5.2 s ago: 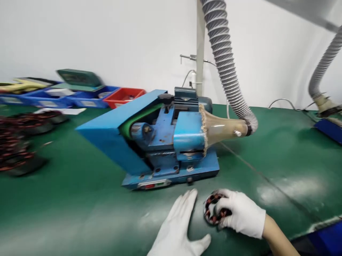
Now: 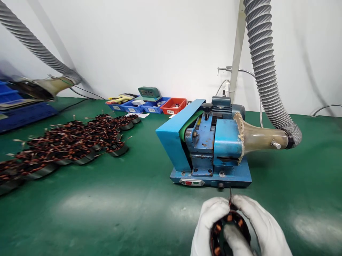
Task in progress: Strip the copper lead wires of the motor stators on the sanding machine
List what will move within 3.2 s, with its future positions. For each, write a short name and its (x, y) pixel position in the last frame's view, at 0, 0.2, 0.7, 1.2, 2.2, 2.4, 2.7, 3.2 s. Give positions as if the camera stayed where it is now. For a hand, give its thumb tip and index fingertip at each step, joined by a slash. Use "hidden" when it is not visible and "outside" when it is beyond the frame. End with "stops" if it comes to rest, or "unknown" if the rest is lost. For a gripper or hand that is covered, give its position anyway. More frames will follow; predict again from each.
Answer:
copper-wound motor stator: hidden (229, 204) (227, 174) (224, 181) (234, 244) (231, 250) outside (229, 238)

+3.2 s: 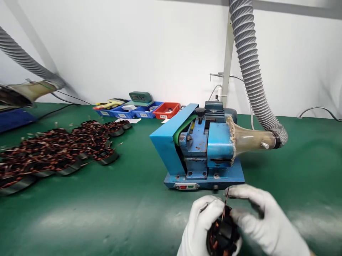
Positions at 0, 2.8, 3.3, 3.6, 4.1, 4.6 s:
copper-wound motor stator: (222, 235) hidden hidden hidden (217, 233) (228, 230)
right hand: (231, 205)/(225, 196) (265, 183)/(259, 183) (277, 171)/(274, 190) (257, 191)/(252, 203) outside/(228, 226) (236, 204)/(231, 195)

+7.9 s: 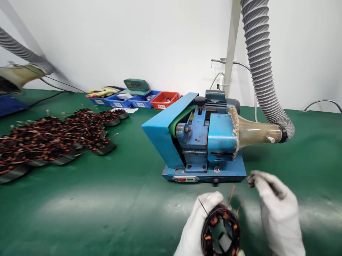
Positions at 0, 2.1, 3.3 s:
copper-wound motor stator: (221, 233) (226, 233) (221, 179)
right hand: (252, 181)/(251, 176) (231, 218)/(234, 223) (223, 167)/(218, 164)

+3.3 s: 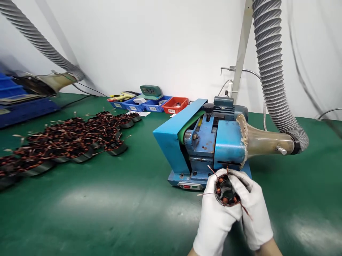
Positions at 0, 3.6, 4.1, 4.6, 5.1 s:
left hand: (240, 199)/(224, 175) outside/(206, 231) outside/(248, 229) unknown
right hand: (231, 177)/(225, 173) outside outside outside unknown

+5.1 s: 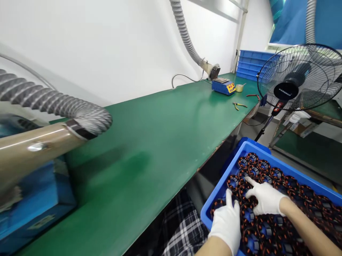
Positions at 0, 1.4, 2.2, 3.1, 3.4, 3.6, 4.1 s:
bunch of copper-wound stators: (223, 209) (176, 206) (74, 170) stops
bunch of copper-wound stators: (246, 192) hidden (116, 146) stops
bunch of copper-wound stators: hidden hidden (235, 181) (195, 194) (104, 180) (80, 184) (80, 184)
bunch of copper-wound stators: hidden hidden (252, 165) (209, 167) (193, 168) (120, 169) (124, 149)
left hand: (229, 222)/(235, 201) (157, 215)/(182, 196) (234, 183)/(237, 169) (187, 204)/(188, 186) (77, 189)/(100, 174) (114, 193)/(121, 180) (243, 228)/(237, 201)

